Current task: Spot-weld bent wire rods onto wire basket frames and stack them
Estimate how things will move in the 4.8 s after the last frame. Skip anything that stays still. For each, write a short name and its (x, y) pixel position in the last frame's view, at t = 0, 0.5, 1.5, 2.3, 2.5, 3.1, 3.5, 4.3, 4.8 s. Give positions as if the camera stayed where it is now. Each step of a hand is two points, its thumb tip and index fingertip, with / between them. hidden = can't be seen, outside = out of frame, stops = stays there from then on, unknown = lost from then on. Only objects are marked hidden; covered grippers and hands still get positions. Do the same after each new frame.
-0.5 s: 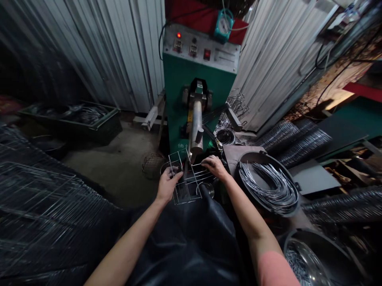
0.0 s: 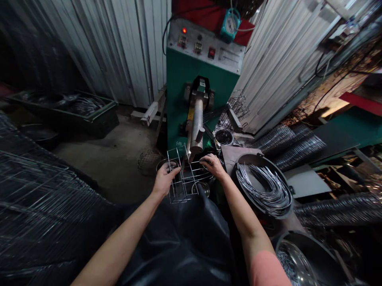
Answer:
wire basket frame: (186, 175) (186, 176) (185, 172) (185, 171) (185, 170) (186, 177) (181, 182) (174, 198) (182, 220)
left hand: (181, 167)/(176, 165) (182, 167)/(176, 164) (181, 166)/(175, 162) (181, 161)/(175, 159) (181, 161)/(175, 159) (182, 167)/(176, 164) (172, 179)/(168, 173) (141, 194)/(134, 202) (160, 192)/(158, 171)
right hand: (200, 162)/(199, 163) (203, 166)/(205, 164) (200, 163)/(204, 164) (200, 159)/(203, 161) (199, 160)/(203, 161) (201, 165)/(205, 167) (201, 176)/(203, 175) (224, 177)/(222, 167) (207, 189)/(202, 186)

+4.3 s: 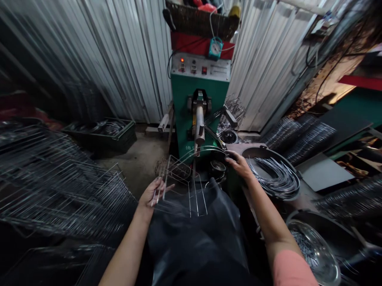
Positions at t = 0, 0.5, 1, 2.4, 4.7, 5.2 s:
wire basket frame: (188, 179) (194, 184) (194, 223) (198, 210) hidden hidden
left hand: (165, 177)/(160, 184) (178, 167)/(175, 154) (192, 164)/(194, 160) (190, 157)/(192, 158) unknown
right hand: (224, 159)/(222, 153) (208, 160)/(206, 163) (209, 163)/(205, 160) (204, 158)/(202, 160) unknown

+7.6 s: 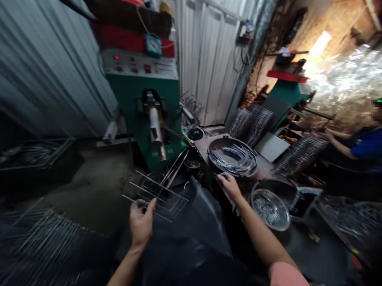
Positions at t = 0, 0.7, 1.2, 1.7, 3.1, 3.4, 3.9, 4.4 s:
wire basket frame: (159, 193) (150, 189) (125, 201) hidden (153, 189) (149, 184) stops
left hand: (154, 198)/(146, 202) (146, 195)/(141, 200) (133, 208)/(118, 202) (151, 184)/(153, 184) (164, 167)/(159, 169) (163, 164)/(159, 165) stops
right hand: (219, 176)/(218, 179) (170, 165)/(171, 169) unknown

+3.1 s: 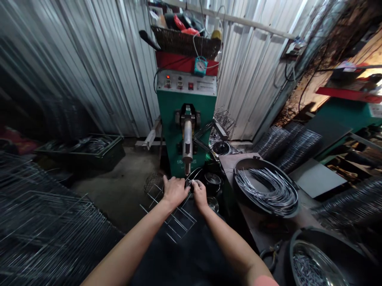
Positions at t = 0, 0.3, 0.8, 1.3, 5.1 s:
wire basket frame: (174, 208) (172, 201) (171, 202) (171, 203) (172, 227)
left hand: (189, 186)/(184, 186) (188, 182)/(184, 182) (188, 180)/(183, 180) (187, 180)/(182, 181) (159, 235)/(154, 234)
right hand: (192, 180)/(190, 184) (192, 177)/(190, 181) (192, 176)/(190, 180) (193, 187)/(188, 193) unknown

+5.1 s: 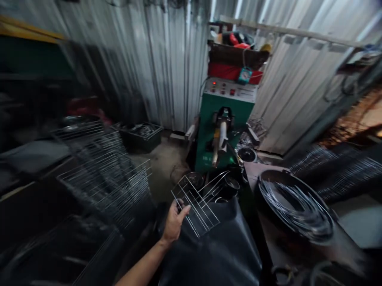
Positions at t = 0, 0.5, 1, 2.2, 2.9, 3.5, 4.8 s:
wire basket frame: (198, 203) (197, 202) (196, 202) (199, 197) (200, 193) (199, 184) (201, 186)

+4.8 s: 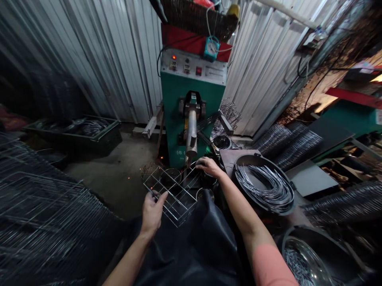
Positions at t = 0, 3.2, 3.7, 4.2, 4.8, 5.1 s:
flat wire grid frame: hidden (5, 255) outside (62, 239) (195, 222) (192, 224)
left hand: (167, 190)/(159, 194) outside outside (25, 248)/(10, 254) (80, 198)/(62, 202) unknown

